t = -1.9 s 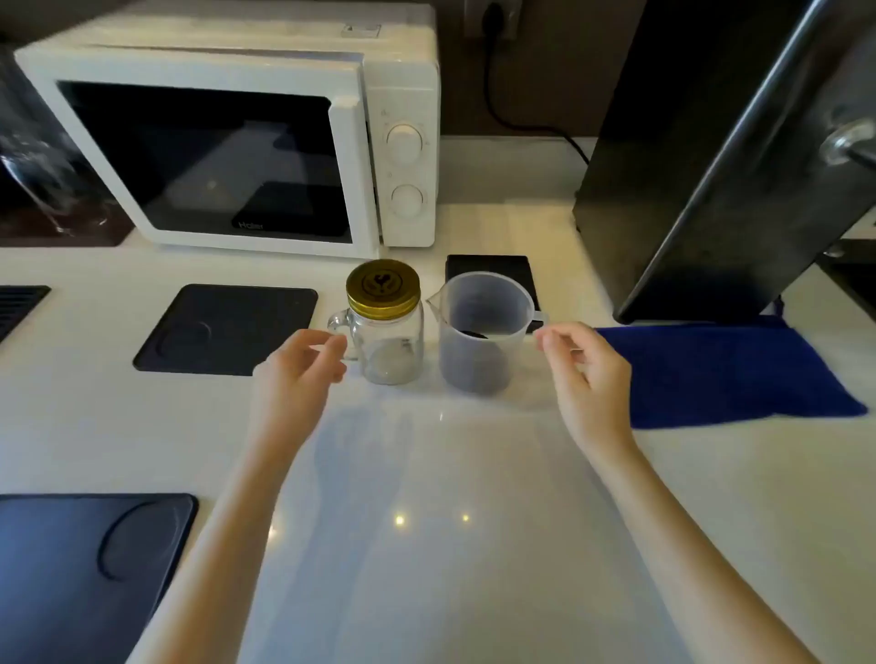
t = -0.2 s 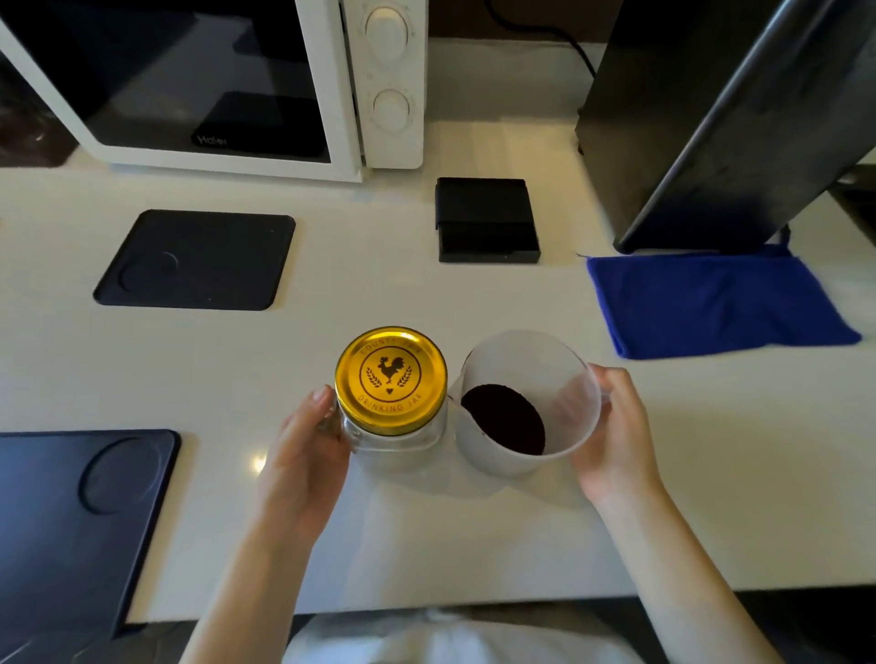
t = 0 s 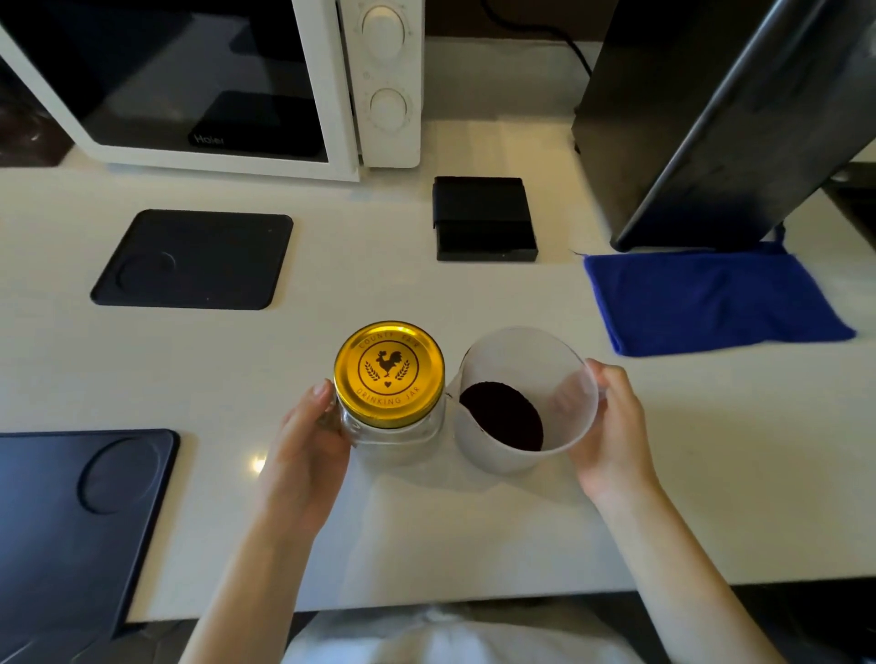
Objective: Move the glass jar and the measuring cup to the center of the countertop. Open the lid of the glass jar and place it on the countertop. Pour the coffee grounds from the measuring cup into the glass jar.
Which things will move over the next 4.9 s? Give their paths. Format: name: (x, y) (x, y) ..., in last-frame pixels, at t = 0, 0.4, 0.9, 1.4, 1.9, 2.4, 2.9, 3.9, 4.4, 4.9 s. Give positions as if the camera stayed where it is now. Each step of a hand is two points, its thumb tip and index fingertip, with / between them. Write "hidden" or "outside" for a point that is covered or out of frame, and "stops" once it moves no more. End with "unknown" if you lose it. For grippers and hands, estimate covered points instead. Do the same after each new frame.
glass jar with handle: (391, 420) (391, 420) (383, 420) (395, 405) (396, 404) (393, 401) (390, 399) (393, 400) (423, 386) (449, 377)
gold metal jar lid: (390, 372) (390, 371) (383, 373) (472, 279) (464, 324) (466, 324) (466, 324) (466, 324) (466, 324) hidden
translucent plastic measuring cup: (521, 400) (517, 402) (517, 402) (517, 402) (517, 402) (528, 387) (547, 393) (537, 375) (598, 319) (588, 261)
left hand: (346, 379)/(372, 372) (332, 379)/(345, 383) (417, 461)/(325, 364) (414, 469)/(325, 368) (414, 459)/(323, 369) (419, 465)/(329, 367) (412, 471)/(328, 373) (336, 376)/(352, 393) (375, 354)/(366, 403) (428, 328)/(402, 377)
right hand: (575, 373)/(599, 397) (559, 330)/(552, 325) (364, 437)/(353, 312) (463, 295)/(449, 227) (466, 352)/(462, 290) (600, 332)/(573, 345) (598, 346)/(621, 378) (575, 326)/(571, 333) (647, 260)/(647, 297) (559, 171)/(569, 193)

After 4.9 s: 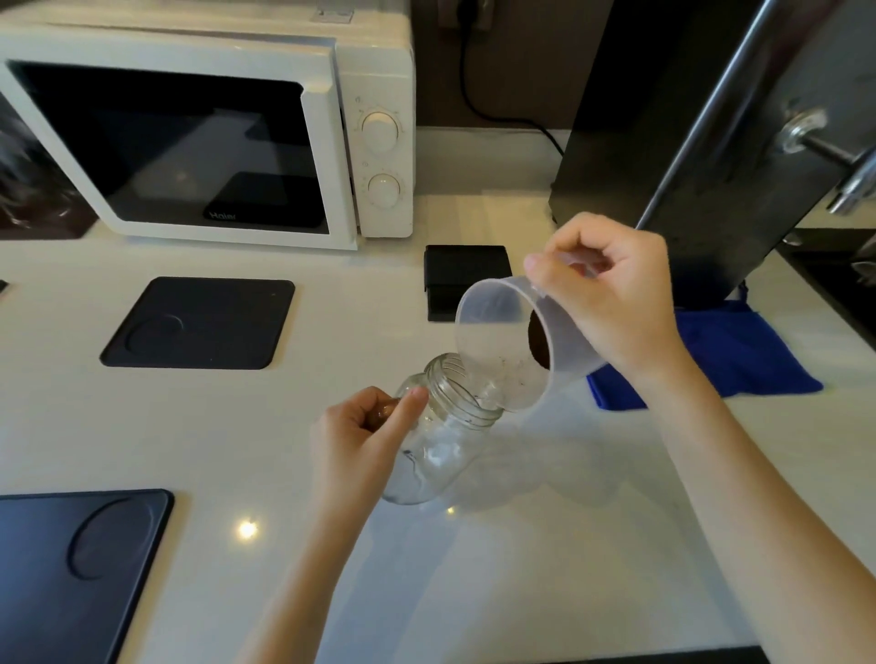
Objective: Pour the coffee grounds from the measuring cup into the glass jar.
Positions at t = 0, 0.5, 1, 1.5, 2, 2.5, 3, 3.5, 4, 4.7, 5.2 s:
glass jar with handle: (438, 433) (439, 429) (440, 421) (437, 418) (434, 418) stops
translucent plastic measuring cup: (537, 338) (506, 331) (490, 322) (477, 319) (460, 316) (441, 312) (439, 310) stops
left hand: (417, 386)/(394, 433) (421, 378)/(394, 426) (420, 371)/(387, 424) (417, 365)/(392, 417) stops
right hand: (526, 252)/(536, 270) (479, 261)/(497, 273) (459, 262)/(483, 270) (452, 261)/(474, 268) (447, 259)/(469, 266) (441, 260)/(464, 267) (430, 259)/(460, 269) (429, 257)/(456, 266) (428, 262)/(452, 269) (423, 262)/(447, 269) (420, 273)/(446, 277)

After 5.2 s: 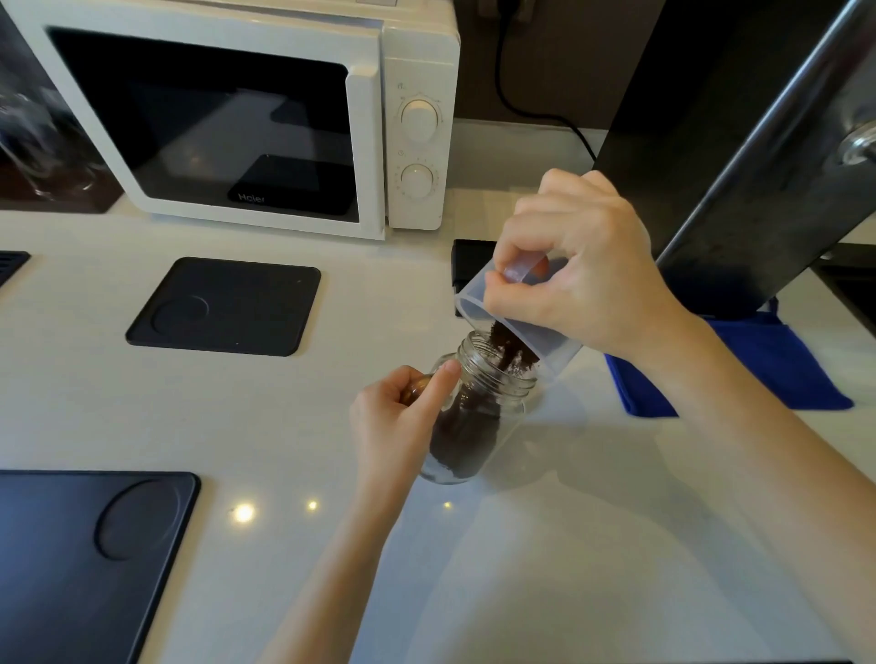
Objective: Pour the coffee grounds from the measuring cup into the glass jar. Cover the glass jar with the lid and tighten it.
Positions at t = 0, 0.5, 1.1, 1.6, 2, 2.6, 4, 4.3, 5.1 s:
glass jar with handle: (471, 411) (472, 410) (473, 413) (474, 412) (477, 414) (439, 418) stops
gold metal jar lid: hidden hidden hidden hidden hidden (490, 377) (484, 376) (503, 309) (486, 347)
translucent plastic measuring cup: (535, 304) (541, 301) (546, 296) (547, 294) (560, 320) (567, 422) (553, 441) stops
left hand: (451, 359)/(429, 413) (453, 359)/(432, 411) (455, 359)/(428, 413) (456, 358)/(431, 412) (457, 365)/(430, 419) (390, 380)/(385, 426) (339, 432)/(381, 414) (340, 431)/(380, 428) (440, 475)/(388, 381)
right hand: (479, 268)/(504, 274) (477, 268)/(500, 278) (473, 273)/(500, 287) (479, 263)/(507, 281) (557, 245)/(569, 261) (619, 395)/(625, 407) (488, 391)/(466, 341) (497, 345)/(489, 281) (490, 400)/(444, 303)

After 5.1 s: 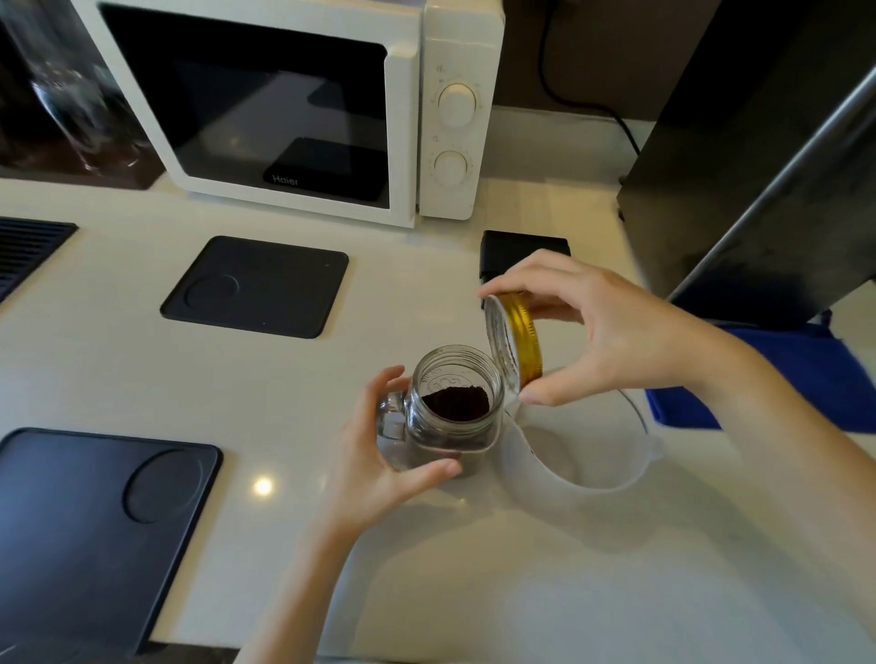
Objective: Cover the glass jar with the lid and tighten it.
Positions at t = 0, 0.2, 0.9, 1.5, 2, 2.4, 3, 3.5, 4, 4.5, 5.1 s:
gold metal jar lid: (513, 342) (470, 370) (454, 384) (457, 381) (455, 388) (454, 380) (455, 380) (457, 385) (457, 385) (458, 386) (450, 381)
left hand: (456, 470)/(409, 370) (464, 466)/(414, 373) (459, 466)/(412, 386) (459, 465)/(414, 396) (457, 463)/(414, 393) (457, 461)/(414, 393) (460, 463)/(418, 398) (458, 463)/(417, 394) (457, 463)/(413, 393) (458, 463)/(416, 394) (453, 463)/(412, 403)
right hand: (513, 398)/(471, 295) (477, 417)/(426, 322) (440, 441)/(412, 343) (412, 438)/(460, 358) (444, 450)/(415, 352) (438, 433)/(402, 336) (400, 430)/(455, 345) (475, 434)/(409, 334) (441, 421)/(438, 331) (452, 455)/(426, 329) (424, 435)/(437, 348)

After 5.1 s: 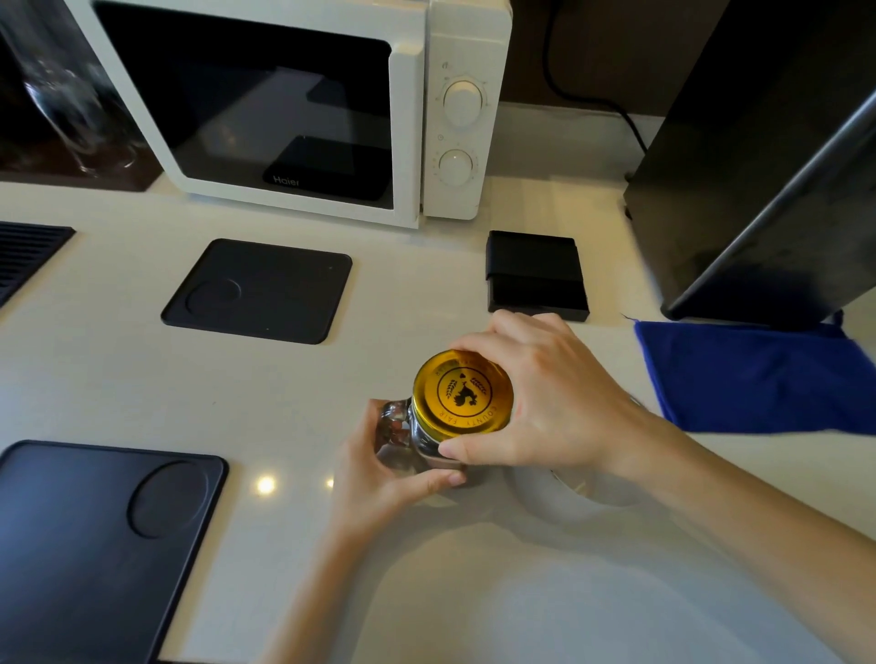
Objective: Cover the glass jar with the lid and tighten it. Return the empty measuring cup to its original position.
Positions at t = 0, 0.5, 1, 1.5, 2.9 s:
glass jar with handle: (454, 433) (443, 387) (434, 314) (435, 300) (435, 301)
gold metal jar lid: (463, 393) (454, 349) (439, 266) (440, 252) (438, 251)
translucent plastic measuring cup: (586, 457) (586, 457) (586, 457) (586, 457) (537, 318)
left hand: (465, 476)/(421, 413) (455, 427)/(411, 374) (443, 339)/(407, 296) (436, 319)/(371, 260) (445, 423)/(433, 377)
right hand: (437, 450)/(448, 358) (429, 394)/(437, 312) (415, 299)/(423, 240) (429, 275)/(443, 200) (591, 281)/(587, 305)

